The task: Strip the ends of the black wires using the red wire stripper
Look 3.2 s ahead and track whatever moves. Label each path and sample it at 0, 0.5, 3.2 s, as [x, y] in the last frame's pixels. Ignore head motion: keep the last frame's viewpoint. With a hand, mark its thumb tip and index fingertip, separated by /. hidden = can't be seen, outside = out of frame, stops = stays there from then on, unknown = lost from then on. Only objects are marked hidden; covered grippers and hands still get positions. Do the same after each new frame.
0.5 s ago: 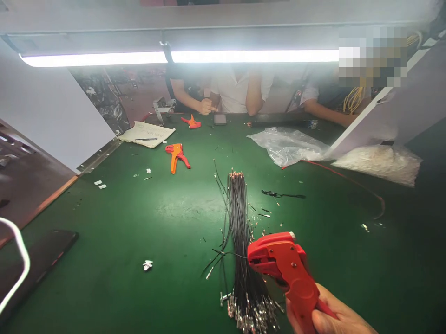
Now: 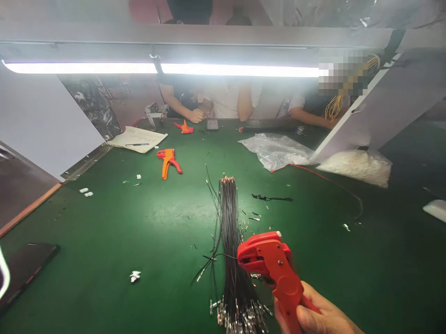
single thin black wire: hidden [222, 251] [236, 268]

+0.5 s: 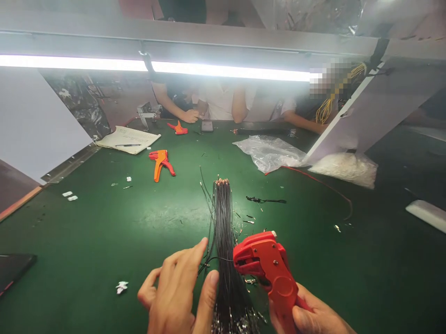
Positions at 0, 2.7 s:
single thin black wire: [215, 259] [229, 277]
left hand: [203, 267]/[211, 244] [219, 280]/[232, 288]

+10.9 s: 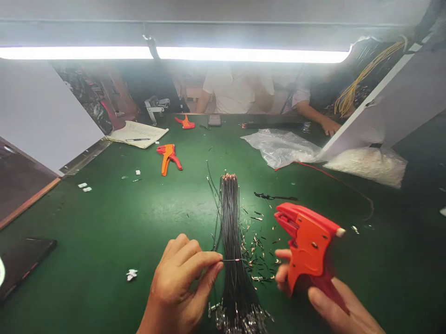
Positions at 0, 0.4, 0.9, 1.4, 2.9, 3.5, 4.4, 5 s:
red and orange wire stripper: hidden [282, 246] [280, 245] [280, 245] [280, 245] [280, 245] [280, 245] [297, 237]
single thin black wire: [224, 261] [231, 264] [235, 268] [243, 272] [234, 271] [237, 266] [230, 259] [228, 261]
left hand: [211, 259]/[221, 265] [218, 259]/[229, 268] [220, 264]/[234, 270] [227, 277]/[242, 284] [224, 271]/[232, 288] [224, 266]/[235, 272] [220, 268]/[230, 266] [216, 268]/[227, 268]

